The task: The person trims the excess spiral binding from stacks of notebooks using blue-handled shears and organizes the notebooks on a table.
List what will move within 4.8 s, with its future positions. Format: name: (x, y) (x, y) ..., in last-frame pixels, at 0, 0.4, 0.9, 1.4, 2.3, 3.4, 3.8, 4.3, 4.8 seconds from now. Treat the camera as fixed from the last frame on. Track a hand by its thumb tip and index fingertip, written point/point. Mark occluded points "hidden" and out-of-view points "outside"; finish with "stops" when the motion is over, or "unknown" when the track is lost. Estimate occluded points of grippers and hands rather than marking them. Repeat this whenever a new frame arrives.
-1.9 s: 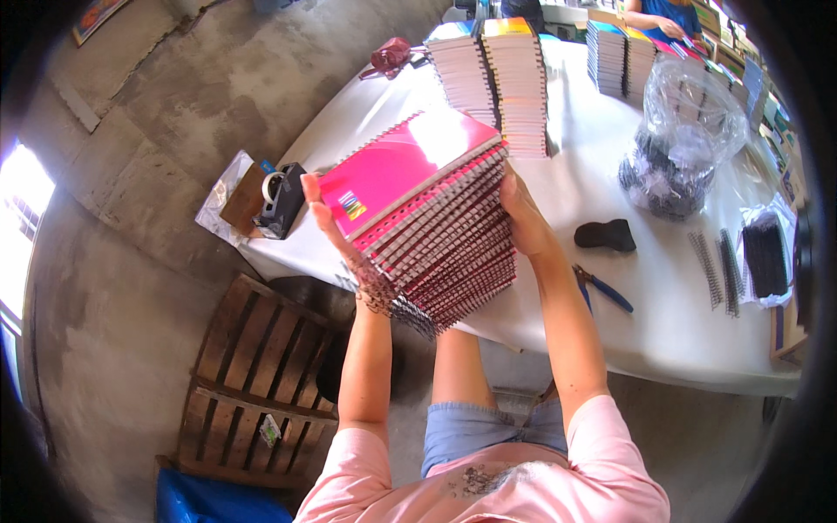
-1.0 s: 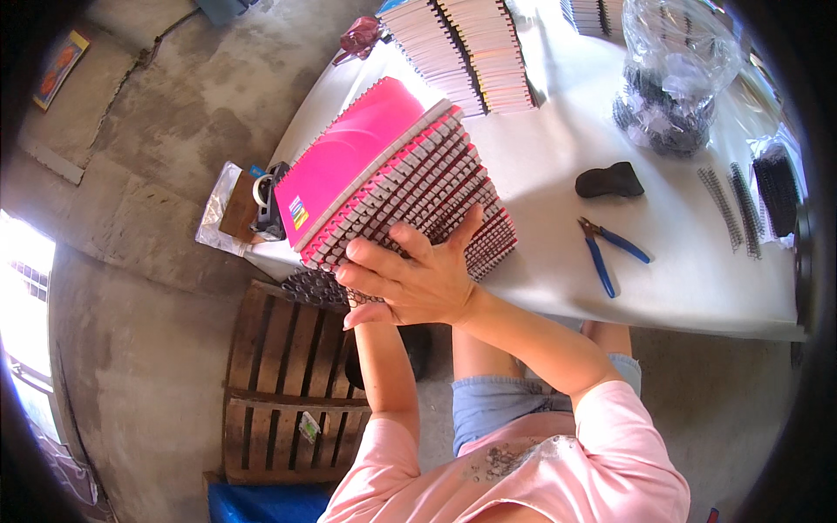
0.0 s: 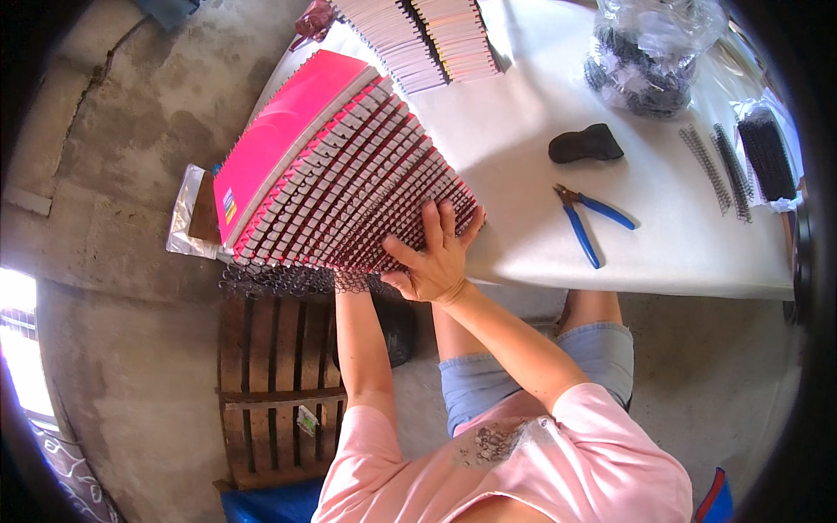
stack of pink spiral notebooks: (343, 180) (337, 178) (341, 178) (369, 215) stops
blue-handled shears: (585, 214) (585, 214) (585, 214) (578, 211) (458, 294) (460, 294) (457, 288) (448, 288) (452, 292)
bunch of black spiral offcuts: hidden hidden hidden hidden hidden hidden hidden (419, 295) (419, 319)
left hand: (317, 211)/(343, 187) (311, 202)/(338, 179) (313, 195)/(343, 173) (399, 305)/(378, 276) (415, 278)/(413, 274) (418, 286)/(403, 274) (416, 286)/(406, 273) (412, 292)/(411, 280) (390, 302)/(409, 285)
right hand: (380, 280)/(374, 237) (395, 310)/(423, 242) (409, 317)/(430, 251) (577, 237)/(593, 193) (486, 300)/(464, 268) (482, 296)/(467, 267) (477, 298)/(466, 273) (469, 291)/(458, 264) (471, 297)/(457, 268)

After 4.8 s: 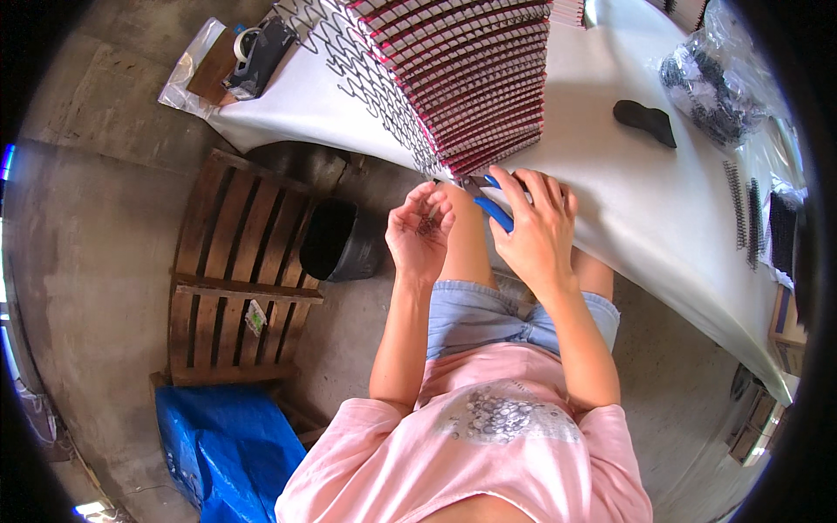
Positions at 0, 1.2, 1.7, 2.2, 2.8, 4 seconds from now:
blue-handled shears: (488, 197) (481, 187) (471, 185) (472, 184) (483, 178) (469, 175)
bunch of black spiral offcuts: (428, 222) hidden hidden hidden (422, 200) (406, 185)
left hand: (401, 194)/(427, 183) (416, 162)/(428, 165) (417, 161)/(425, 164) (426, 169)/(425, 163) (382, 169)/(415, 161) (417, 155)/(421, 152)
right hand: (496, 214)/(495, 176) (491, 201)/(495, 166) (482, 205)/(480, 175) (483, 197)/(483, 164) (492, 193)/(494, 152) (478, 194)/(481, 153)

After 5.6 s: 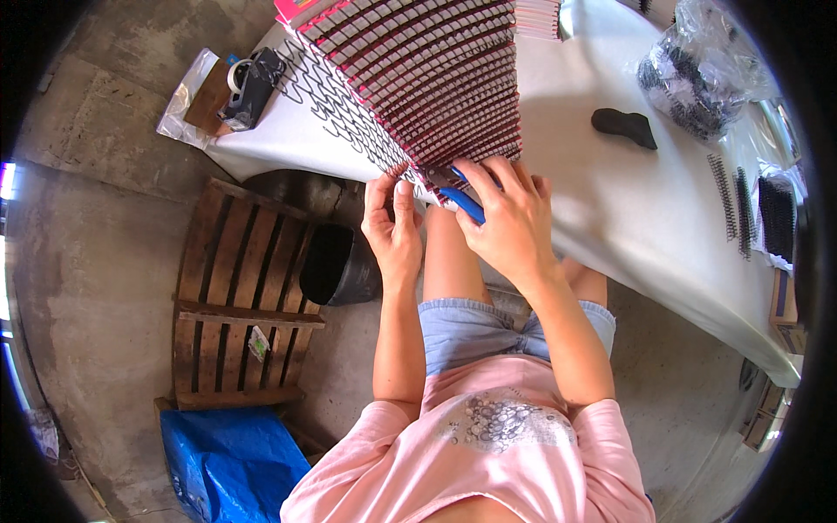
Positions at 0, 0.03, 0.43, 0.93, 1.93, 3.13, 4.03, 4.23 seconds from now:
blue-handled shears: (454, 191) (454, 191) (467, 187) (445, 190) (448, 182) (455, 179) (448, 171) (442, 172)
bunch of black spiral offcuts: (391, 208) (391, 208) (403, 208) (381, 194) (379, 194) (390, 198) (367, 183) (364, 185)
left hand: (401, 180)/(403, 169) (402, 180)/(404, 169) (367, 194)/(393, 178) (388, 168)/(393, 166) (391, 170)/(390, 158) (368, 172)/(384, 158) (380, 151)/(383, 149) (381, 154)/(381, 147)
right hand: (463, 204)/(461, 166) (463, 203)/(461, 167) (471, 202)/(471, 162) (461, 205)/(457, 167) (459, 197)/(453, 162) (461, 195)/(460, 160) (460, 192)/(459, 140) (456, 194)/(452, 142)

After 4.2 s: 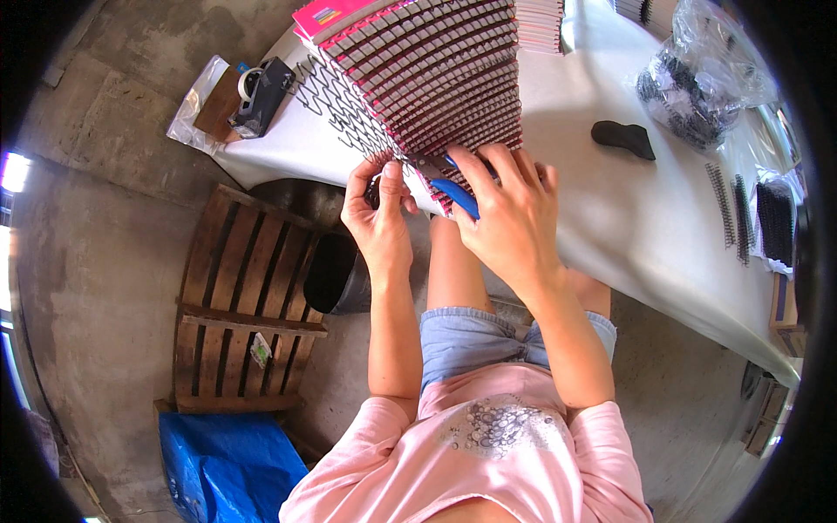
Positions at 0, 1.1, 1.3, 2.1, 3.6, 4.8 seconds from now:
blue-handled shears: (449, 182) (445, 184) (462, 184) (669, 250) (455, 174) (454, 171)
bunch of black spiral offcuts: (374, 194) (373, 202) (374, 221) hidden hidden hidden
left hand: (391, 163)/(390, 157) (392, 173)/(379, 162) (385, 202)/(385, 188) unknown
right hand: (462, 203)/(459, 154) (453, 203)/(451, 162) (471, 204)/(468, 160) (663, 259)/(685, 238) (459, 197)/(461, 145) (463, 189)/(459, 152)

